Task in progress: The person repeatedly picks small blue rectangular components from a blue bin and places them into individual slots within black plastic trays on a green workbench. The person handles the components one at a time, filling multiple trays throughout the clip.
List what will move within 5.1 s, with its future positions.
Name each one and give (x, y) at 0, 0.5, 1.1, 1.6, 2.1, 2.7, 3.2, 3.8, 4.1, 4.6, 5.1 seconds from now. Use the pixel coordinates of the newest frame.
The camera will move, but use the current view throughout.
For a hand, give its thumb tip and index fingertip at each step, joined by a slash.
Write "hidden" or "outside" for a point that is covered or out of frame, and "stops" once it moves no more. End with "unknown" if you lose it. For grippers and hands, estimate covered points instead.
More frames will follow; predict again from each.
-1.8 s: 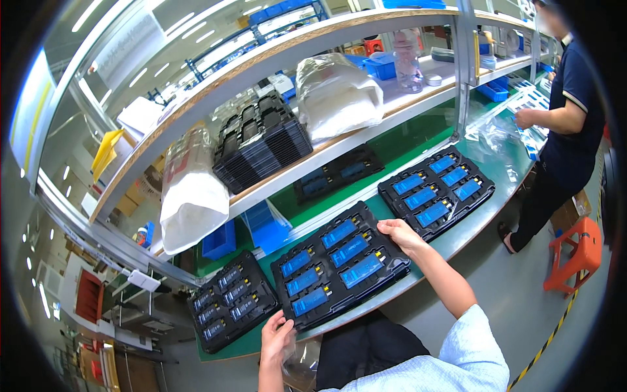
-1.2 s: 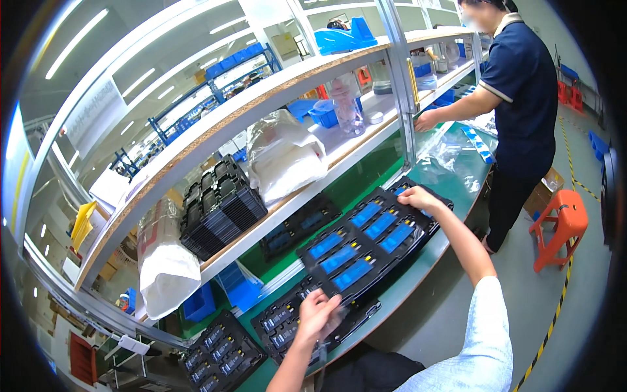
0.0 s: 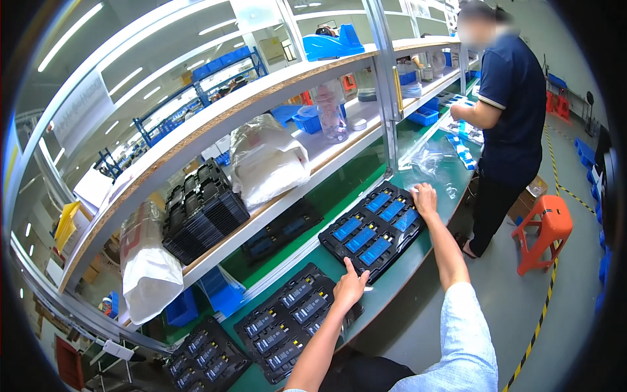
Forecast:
phone battery with blue film: (406, 220) (404, 219) (404, 219) (404, 219) (404, 219) (402, 223) (384, 237) (326, 349) (323, 360) (318, 359) (317, 355)
clear plastic backing film: (348, 319) (372, 358) outside hidden hidden hidden hidden hidden hidden hidden hidden
left hand: (369, 272)/(342, 259) (381, 326)/(370, 311) outside outside outside (366, 358)/(365, 346) (374, 331)/(370, 312) (335, 360)/(326, 343) (328, 371)/(324, 352) (323, 375)/(316, 352) (306, 363)/(300, 354)
right hand: (412, 188)/(417, 189) (381, 343)/(375, 342) (361, 358)/(361, 354) (395, 290)/(395, 286) (422, 215)/(422, 212) (415, 218)/(414, 216) (409, 236)/(400, 229) (360, 351)/(353, 343) (364, 364)/(357, 360) (349, 352)/(344, 347) (345, 356)/(341, 350)

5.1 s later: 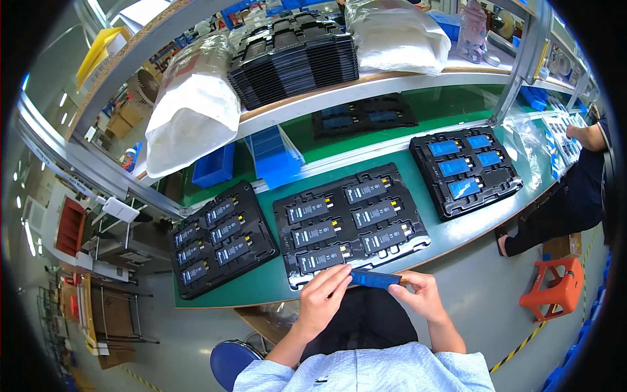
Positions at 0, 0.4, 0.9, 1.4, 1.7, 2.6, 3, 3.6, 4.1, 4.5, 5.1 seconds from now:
phone battery with blue film: (375, 279) (371, 279) (373, 282) (372, 281) (373, 281) (369, 281) (368, 277) (371, 272) (364, 269) (365, 275) (364, 277)
left hand: (349, 280)/(349, 267) (345, 278)/(346, 269) (344, 282)/(347, 275) (347, 280)/(347, 273) (346, 282)/(347, 275) (344, 282)/(345, 274) (348, 283)/(343, 265) (348, 287)/(344, 272) (370, 293)/(372, 283) (375, 297)/(375, 288) (376, 297)/(377, 290)
right hand: (391, 289)/(389, 280) (388, 290)/(388, 281) (389, 292)/(389, 284) (388, 291)/(388, 281) (389, 291)/(387, 281) (386, 291)/(383, 286) (386, 284)/(380, 278) (388, 282)/(383, 279) (379, 283)/(372, 279) (387, 280)/(375, 282) (389, 279)/(375, 282)

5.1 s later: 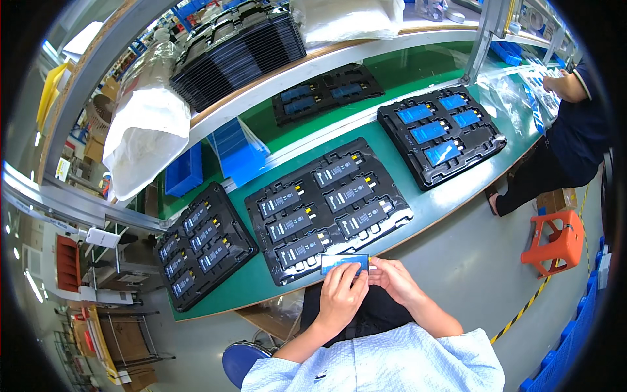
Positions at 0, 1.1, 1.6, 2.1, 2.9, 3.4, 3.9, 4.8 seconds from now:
phone battery with blue film: (345, 264) (348, 274) (352, 275) (351, 273) (356, 256) (353, 238) (351, 241) (372, 259)
left hand: (365, 281)/(364, 273) (323, 275)/(321, 269) (321, 279)/(321, 273) (323, 275)/(320, 267) (332, 261)/(328, 256) (334, 246)/(325, 240) (339, 245)/(322, 224) (364, 274)/(353, 245)
right hand: (375, 259)/(362, 264) (370, 279)/(368, 274) (374, 280)/(371, 274) (373, 276)/(371, 271) (374, 258)/(370, 258) (364, 234)/(364, 240) (351, 229)/(348, 222) (380, 260)/(378, 256)

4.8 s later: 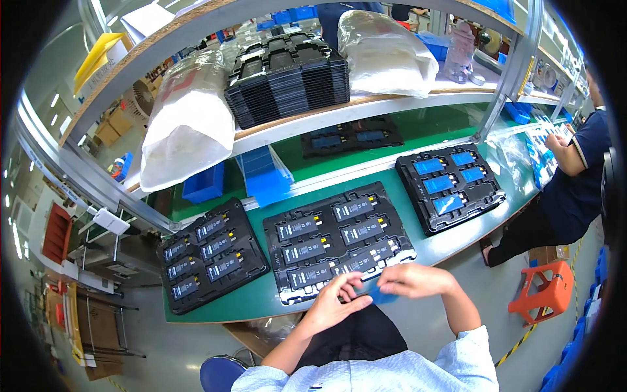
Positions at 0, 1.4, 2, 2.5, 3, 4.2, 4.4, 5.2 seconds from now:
phone battery with blue film: (377, 290) (370, 261) (360, 267) (359, 268) (359, 267) (357, 268) (356, 269) (351, 269)
left hand: (368, 302)/(361, 275) (348, 292)/(329, 265) (345, 287)/(334, 267) stops
right hand: (385, 291)/(382, 288) (388, 254)/(386, 256) (373, 261)/(374, 262) (373, 261)/(374, 263) (373, 261)/(374, 262) (371, 262)/(373, 263) (369, 262)/(371, 262) (366, 258)/(371, 259)

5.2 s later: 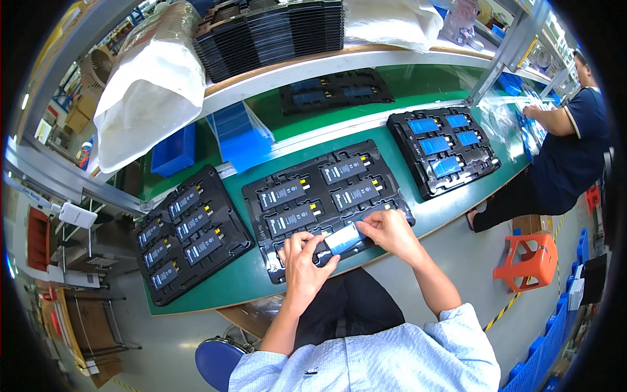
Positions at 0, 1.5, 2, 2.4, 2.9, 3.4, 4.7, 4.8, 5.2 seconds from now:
phone battery with blue film: (344, 238) (347, 237) (348, 237) (347, 237) (347, 238) (347, 237) (355, 239) (366, 237) (492, 140)
left hand: (334, 261)/(323, 239) (337, 260)/(324, 237) (337, 260)/(324, 237) (337, 260)/(324, 237) (337, 260)/(325, 237) (336, 260)/(324, 238) (330, 260)/(320, 242) (340, 258)/(329, 234) (344, 250)/(334, 234)
right hand: (360, 225)/(365, 226) (365, 227)/(366, 231) (364, 227)/(366, 232) (364, 227)/(366, 230) (364, 228)/(365, 230) (364, 228)/(365, 229) (360, 228)/(358, 226) (373, 222)/(368, 219) (492, 142)/(491, 141)

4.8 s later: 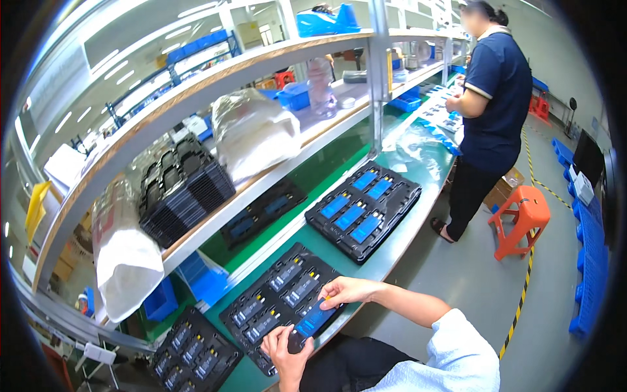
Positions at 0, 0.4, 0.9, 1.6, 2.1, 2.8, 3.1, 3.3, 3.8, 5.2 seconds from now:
phone battery with blue film: (315, 318) (392, 180) (393, 198) stops
blue protective film sheet: hidden hidden hidden hidden hidden (219, 272) (220, 264) (225, 255) (250, 264) (253, 289)
left hand: (311, 341)/(292, 327) (311, 334)/(294, 326) (309, 333)/(294, 326) (313, 332)/(301, 326) (278, 329)/(269, 321) (222, 285)/(192, 275) (223, 286)/(198, 277) (223, 286)/(202, 279) (245, 283)/(221, 262) (251, 304)/(253, 311)
right hand: (322, 304)/(320, 303) (400, 176)/(401, 175) (396, 192)/(396, 188) (385, 189)/(390, 187) (245, 269)/(253, 264) (219, 260)/(224, 260) (221, 242)/(226, 243) (231, 241)/(235, 245) (260, 251)/(261, 255) (265, 284)/(265, 282)

